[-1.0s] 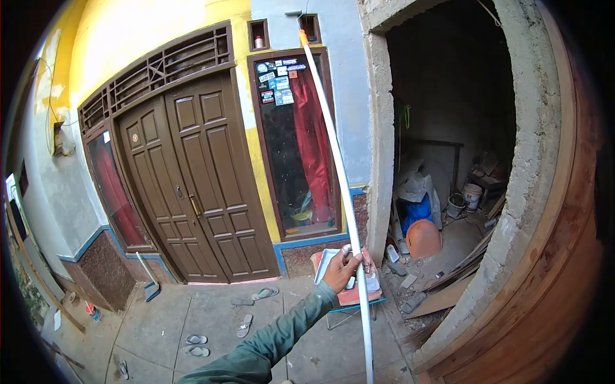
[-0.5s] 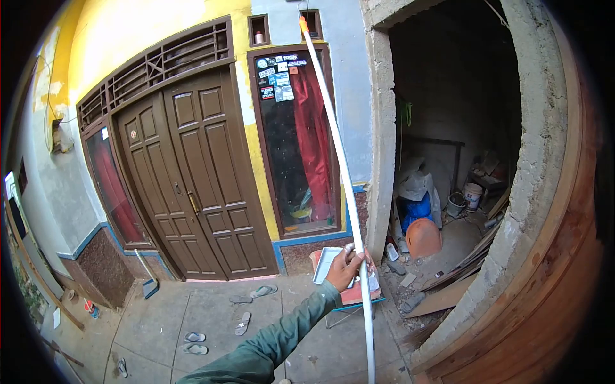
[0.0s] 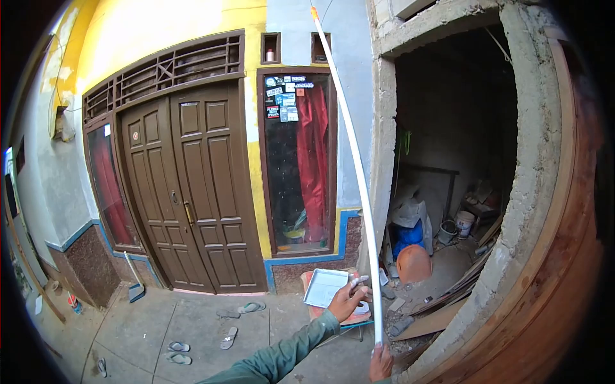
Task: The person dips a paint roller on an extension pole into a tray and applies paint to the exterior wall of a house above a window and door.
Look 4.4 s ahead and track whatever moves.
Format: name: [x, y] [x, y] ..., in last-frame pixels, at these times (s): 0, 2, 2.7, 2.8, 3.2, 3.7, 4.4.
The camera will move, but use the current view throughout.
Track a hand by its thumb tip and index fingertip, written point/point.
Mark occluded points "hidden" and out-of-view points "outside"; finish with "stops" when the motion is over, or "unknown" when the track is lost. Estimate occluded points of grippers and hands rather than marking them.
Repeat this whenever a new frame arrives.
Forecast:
paint roller on white extension pole: [359, 173] [339, 191] [338, 140] [339, 134] [340, 162] [321, 133] [303, 148]
left hand: [365, 289]/[366, 280] [370, 373]/[367, 376] [371, 301]/[359, 297] [371, 297]/[360, 292] [375, 338]/[367, 337] [355, 328]/[356, 327] [338, 362]/[337, 361]
right hand: [375, 348]/[379, 347] [355, 273]/[348, 280] [358, 238]/[342, 236] [359, 222]/[341, 221] [354, 219]/[340, 223] [327, 147]/[312, 157] [310, 158]/[297, 169]

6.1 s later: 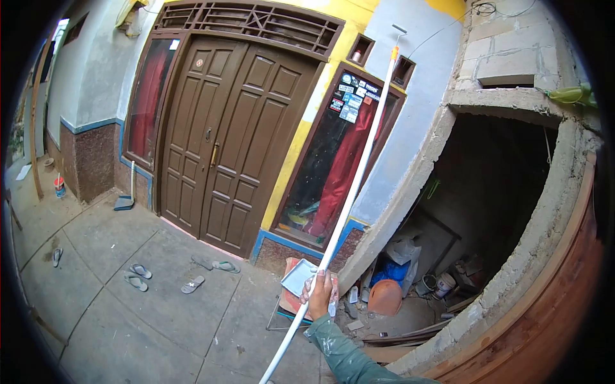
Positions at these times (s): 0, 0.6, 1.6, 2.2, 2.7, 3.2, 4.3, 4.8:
paint roller on white extension pole: [352, 197] [364, 189] [406, 179] [374, 208] [366, 199] [359, 191] [380, 172] [361, 194]
left hand: outside [289, 379]/[286, 382] [363, 335]/[358, 328] outside unknown
right hand: [322, 272]/[314, 276] [348, 240]/[338, 243] [408, 153]/[396, 157] [364, 252]/[353, 257] unknown

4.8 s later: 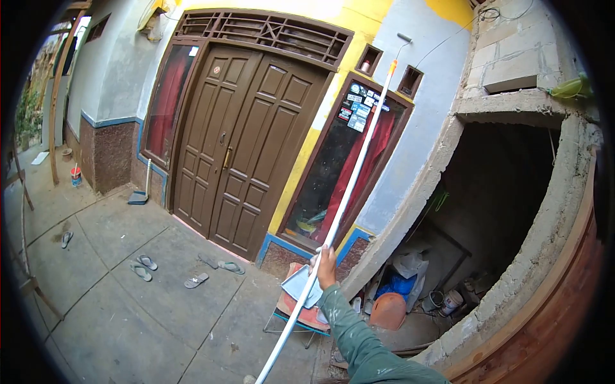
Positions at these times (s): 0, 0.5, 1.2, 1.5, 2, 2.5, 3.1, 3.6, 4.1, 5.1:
paint roller on white extension pole: [352, 193] [337, 212] [335, 197] [339, 193] [345, 184] [375, 146] [374, 154] [382, 155] [387, 168] [393, 159]

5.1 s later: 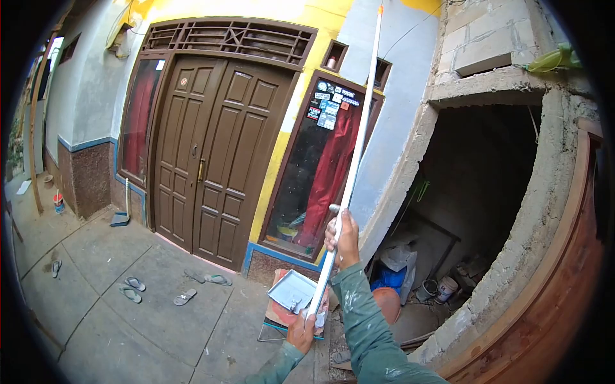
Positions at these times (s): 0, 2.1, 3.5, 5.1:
paint roller on white extension pole: [357, 156] [318, 201] [285, 178] [275, 194]
left hand: [313, 316]/[312, 319] outside [238, 356]/[234, 353] outside
right hand: [347, 210]/[332, 210] [295, 265]/[283, 267] [290, 166]/[288, 168] [250, 226]/[249, 220]

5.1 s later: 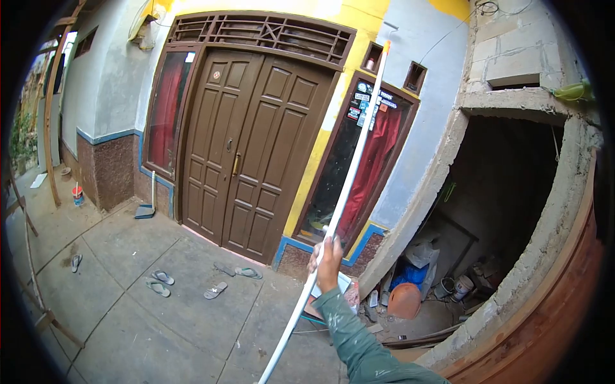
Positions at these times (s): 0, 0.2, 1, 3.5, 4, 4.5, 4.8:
paint roller on white extension pole: [343, 197] [347, 184] [332, 202] [347, 230] [349, 278] [319, 340] [299, 347]
left hand: outside [272, 372]/[272, 371] outside outside outside outside outside
right hand: [332, 229]/[327, 223] [346, 194]/[340, 189] [320, 236]/[315, 236] [353, 233]/[348, 229] [356, 275]/[348, 279] [330, 328]/[325, 330] [307, 336]/[306, 340]

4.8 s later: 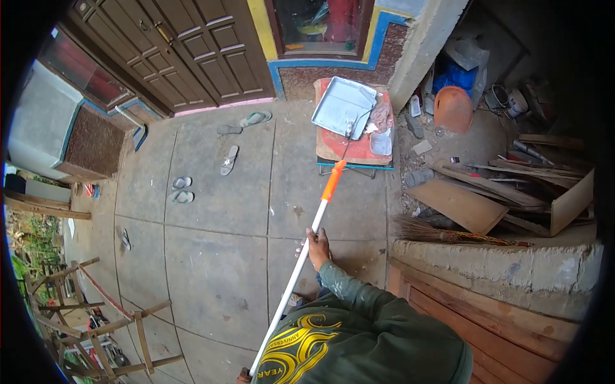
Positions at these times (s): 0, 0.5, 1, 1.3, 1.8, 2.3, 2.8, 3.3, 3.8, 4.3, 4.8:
paint roller on white extension pole: [311, 233] [294, 237] [293, 233] [286, 237] [249, 255] [250, 240] [249, 230] [242, 240] [241, 250] [240, 255] [241, 249]
left hand: [248, 364]/[243, 364] [256, 361]/[248, 368] [248, 355]/[237, 360] [230, 357]/[229, 360] [204, 360]/[198, 365] [200, 350]/[196, 355] [182, 346]/[183, 353] [176, 350]/[177, 355] [172, 364]/[173, 368] [170, 362]/[173, 374] [170, 357]/[176, 367]
right hand: [309, 229]/[311, 233] [299, 199]/[305, 204] [302, 192]/[307, 198] [294, 200]/[300, 205] [265, 213]/[271, 218] [277, 188]/[281, 194] [273, 187]/[276, 193] [266, 197]/[268, 203] [257, 214]/[258, 221] [256, 219]/[258, 228] [263, 206]/[265, 214]

